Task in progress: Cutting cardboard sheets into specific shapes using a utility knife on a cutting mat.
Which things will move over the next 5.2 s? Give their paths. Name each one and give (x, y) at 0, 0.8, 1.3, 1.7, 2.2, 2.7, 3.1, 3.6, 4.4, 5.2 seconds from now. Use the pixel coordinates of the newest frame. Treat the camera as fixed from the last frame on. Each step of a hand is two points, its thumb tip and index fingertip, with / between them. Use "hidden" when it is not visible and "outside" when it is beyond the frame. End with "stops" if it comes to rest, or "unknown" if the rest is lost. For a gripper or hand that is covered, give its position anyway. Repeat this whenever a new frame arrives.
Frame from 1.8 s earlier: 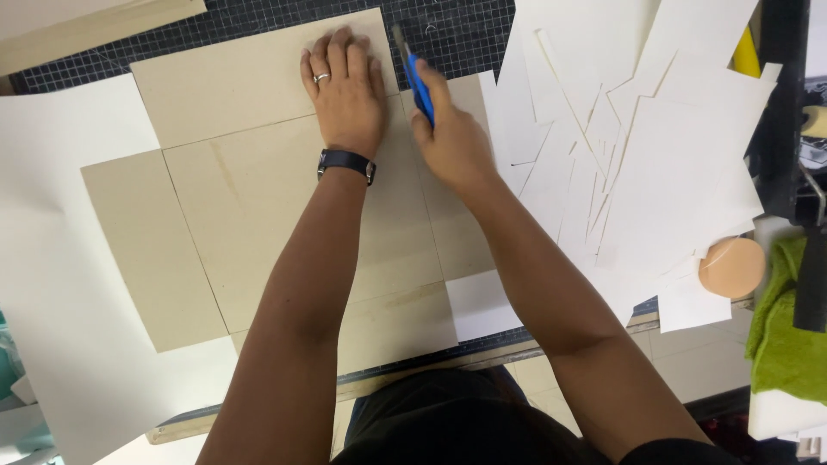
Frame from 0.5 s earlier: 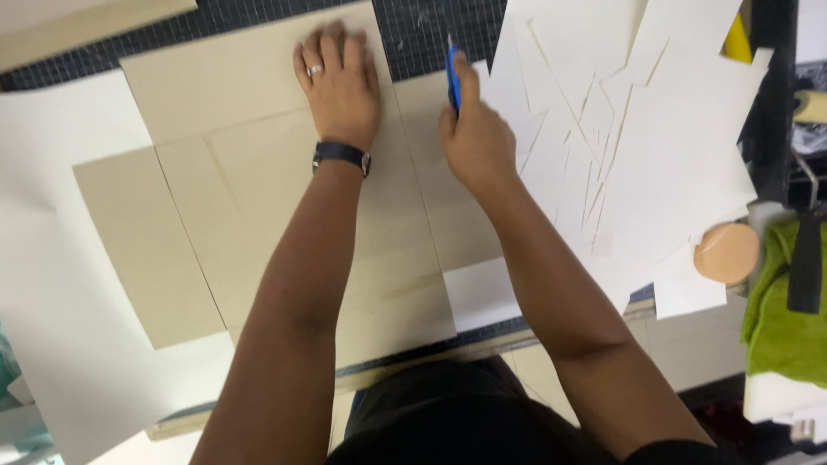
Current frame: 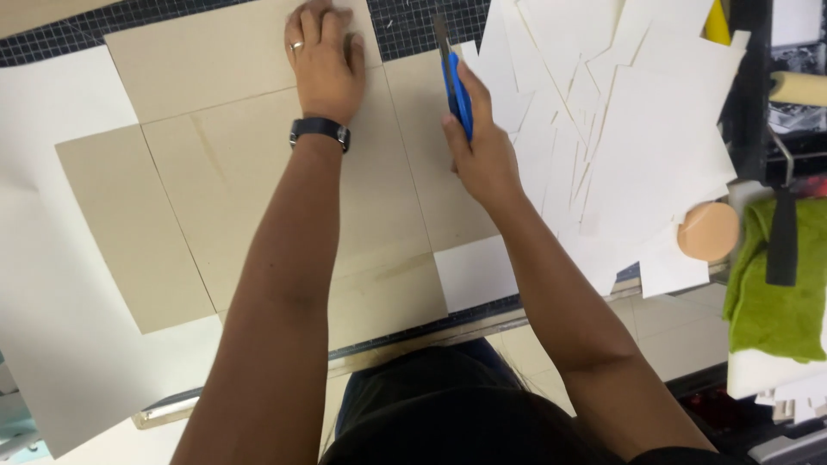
blue utility knife: (455, 84) (457, 324) (450, 323) (449, 322) (458, 351) (466, 381) (486, 380) (567, 335) (537, 216) (494, 161)
cross-shaped cardboard with white backing: (287, 187) (294, 201) (294, 210) (295, 216) (301, 231) (303, 238) (303, 238) (295, 231) (292, 191) (255, 197)
small white paper offcut: hidden hidden hidden hidden hidden (476, 312) (476, 312) (543, 282) hidden hidden
left hand: (353, 37)/(348, 19) (420, 298)/(412, 260) (421, 302)/(412, 262) (423, 301)/(413, 260) (422, 301)/(411, 261) (422, 302)/(411, 261) (422, 305)/(412, 265) (418, 302)/(414, 271) (499, 222)/(496, 201) (438, 150)/(432, 117)
right hand: (448, 117)/(465, 69) (454, 347)/(462, 305) (446, 347)/(455, 308) (450, 346)/(452, 311) (458, 375)/(462, 337) (466, 404)/(471, 366) (481, 409)/(485, 363) (552, 355)/(571, 320) (535, 243)/(540, 204) (491, 187)/(501, 144)

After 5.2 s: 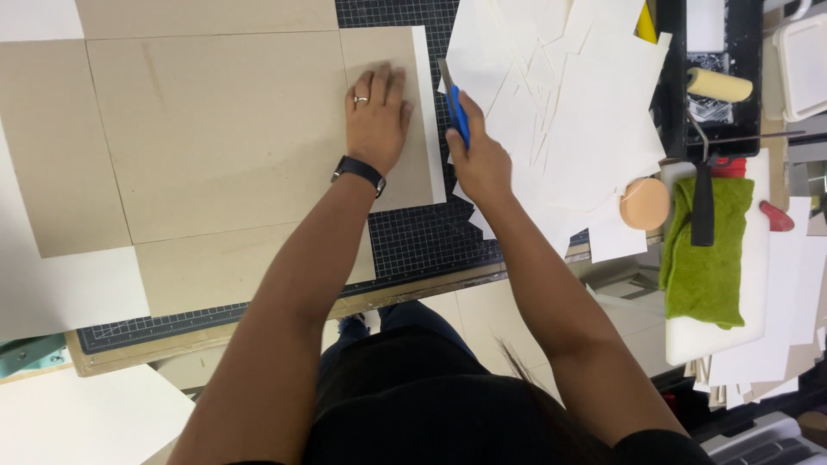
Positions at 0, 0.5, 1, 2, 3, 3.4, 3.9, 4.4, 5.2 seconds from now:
blue utility knife: (457, 108) (429, 72) (422, 71) (433, 162) (439, 214) (448, 249) (478, 224) (480, 186) (373, 154)
cross-shaped cardboard with white backing: (230, 132) (230, 129) (229, 131) (233, 132) (234, 143) (238, 142) (232, 148) (224, 142) (258, 139)
left hand: (408, 106)/(404, 75) (405, 100)/(399, 78) (402, 102)/(397, 81) (404, 101)/(398, 79) (419, 169)/(408, 143) (419, 167)/(410, 142) (359, 188)/(370, 173) (203, 287)/(159, 276) (312, 280)/(291, 251)
right hand: (453, 130)/(464, 95) (426, 90)/(432, 54) (425, 95)/(427, 60) (432, 189)/(438, 153) (438, 239)/(445, 204) (444, 274)/(452, 238) (468, 250)/(476, 211) (469, 212)/(486, 178) (365, 171)/(382, 130)

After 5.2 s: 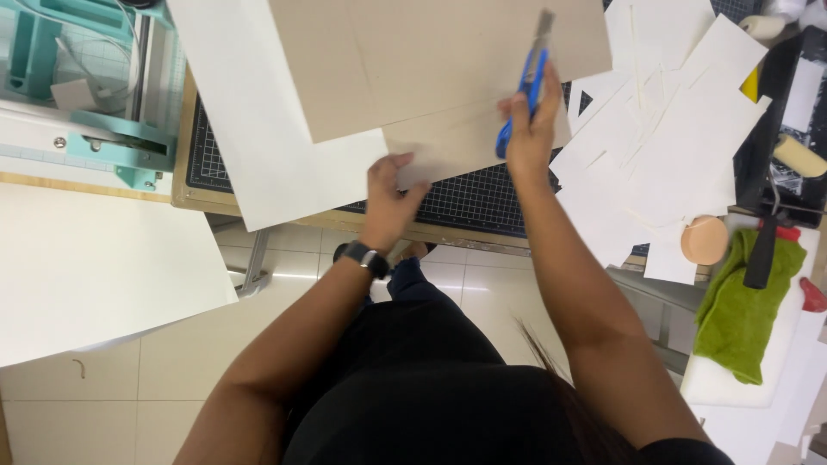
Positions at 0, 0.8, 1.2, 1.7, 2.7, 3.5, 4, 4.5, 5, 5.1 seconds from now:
blue utility knife: (527, 85) (399, 180) (394, 173) (394, 170) (407, 216) (485, 205) (539, 161) (551, 152) (589, 107) (600, 101)
cross-shaped cardboard with white backing: (439, 36) (438, 55) (435, 58) (432, 61) (440, 81) (428, 45) (457, 15) (449, 22) (458, 9) (467, 10)
left hand: (423, 184)/(409, 156) (361, 128)/(363, 112) (360, 129)/(361, 112) (358, 130)/(359, 113) (360, 129)/(361, 112) (353, 84)/(354, 67) outside outside (322, 26)/(293, 5) (332, 38)/(302, 15)
right hand: (516, 97)/(543, 67) (395, 200)/(403, 165) (393, 198)/(400, 164) (395, 200)/(401, 165) (410, 247)/(415, 210) (466, 214)/(478, 209) (526, 150)/(529, 153) (531, 145)/(539, 151) (551, 120)/(573, 119) (561, 114)/(585, 112)

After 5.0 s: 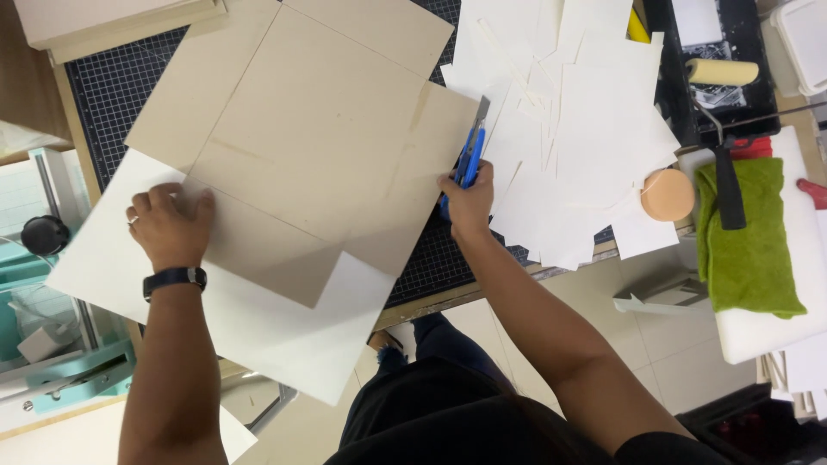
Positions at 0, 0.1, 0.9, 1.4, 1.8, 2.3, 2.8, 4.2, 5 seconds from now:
blue utility knife: (470, 152) (480, 139) (478, 29) (391, 0) outside outside outside (459, 60) (457, 232)
left hand: (208, 196)/(176, 192) (220, 201)/(187, 196) (306, 205)/(288, 190) (360, 6)/outside (360, 1)/outside (359, 4)/outside (358, 8)/outside (370, 66)/(370, 38) (420, 254)/(423, 228)
right hand: (442, 179)/(462, 168) (451, 167)/(472, 155) (464, 64)/(478, 48) (393, 29)/outside (388, 21)/outside (387, 21)/outside (385, 18)/outside (454, 86)/(465, 45) (450, 250)/(459, 216)

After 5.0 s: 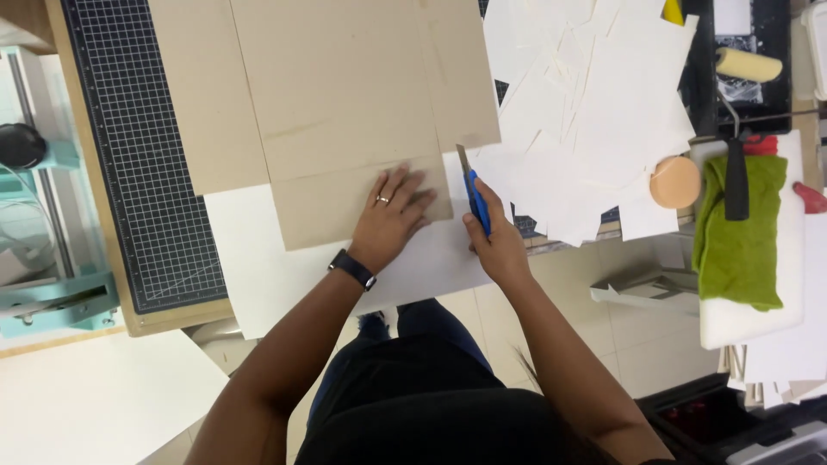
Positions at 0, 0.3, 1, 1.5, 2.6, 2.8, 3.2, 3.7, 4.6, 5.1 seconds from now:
blue utility knife: (476, 198) (467, 204) (502, 207) (447, 167) (444, 212) (426, 183) (416, 145) (538, 158) (459, 164) (448, 158)
cross-shaped cardboard with white backing: (339, 62) (339, 64) (333, 86) (315, 72) (282, 130) (263, 132) (272, 111) (313, 134) (320, 135) (324, 135)
left hand: (430, 219)/(436, 192) (431, 215)/(436, 188) (410, 210)/(416, 188) (309, 214)/(281, 192) (278, 313)/(258, 285) (278, 303)/(255, 280) (312, 271)/(289, 253) (438, 203)/(432, 173) (420, 158)/(412, 146) (418, 157)/(411, 145)
right hand: (467, 216)/(479, 182) (460, 222)/(470, 189) (496, 221)/(510, 191) (436, 181)/(457, 151) (442, 221)/(452, 192) (424, 189)/(434, 160) (415, 160)/(424, 125) (538, 172)/(545, 139) (466, 182)/(457, 149) (458, 184)/(447, 152)

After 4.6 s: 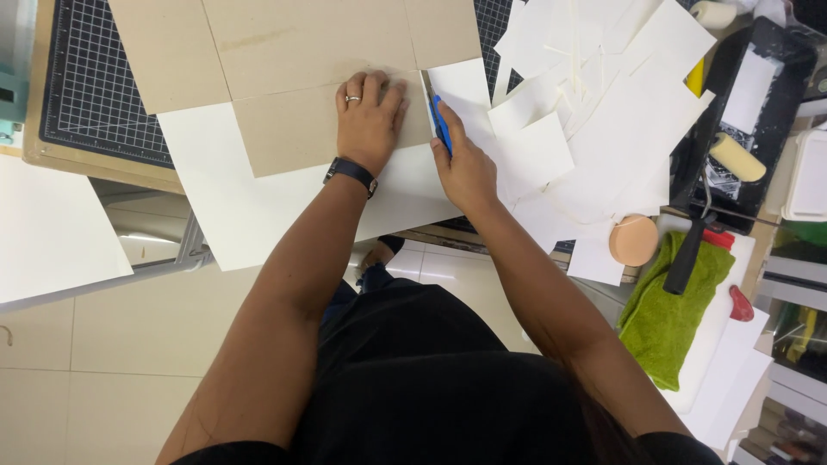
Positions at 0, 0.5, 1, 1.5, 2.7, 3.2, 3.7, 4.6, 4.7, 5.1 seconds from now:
blue utility knife: (439, 120) (431, 113) (435, 118) (442, 141) (451, 184) (470, 254) (468, 177) (523, 153) (503, 152) (494, 149)
cross-shaped cardboard with white backing: (310, 26) (314, 30) (316, 38) (320, 50) (319, 59) (321, 66) (319, 61) (291, 26) (292, 15) outside
rectangular white paper offcut: hidden hidden hidden hidden (466, 134) (466, 134) (467, 135) (512, 128) (498, 113) (494, 108)
left hand: (404, 100)/(401, 85) (403, 99)/(401, 84) (404, 99)/(402, 83) (403, 101)/(402, 84) (403, 99)/(400, 83) (405, 97)/(401, 82) (392, 107)/(397, 97) (277, 156)/(269, 145) (275, 158)/(269, 146) (262, 159)/(260, 146)
right hand: (439, 141)/(443, 105) (432, 143)/(434, 106) (438, 148)/(438, 109) (445, 170)/(446, 133) (453, 216)/(455, 179) (475, 290)/(474, 252) (473, 205)/(473, 170) (511, 166)/(530, 135) (492, 173)/(510, 143) (484, 170)/(500, 138)

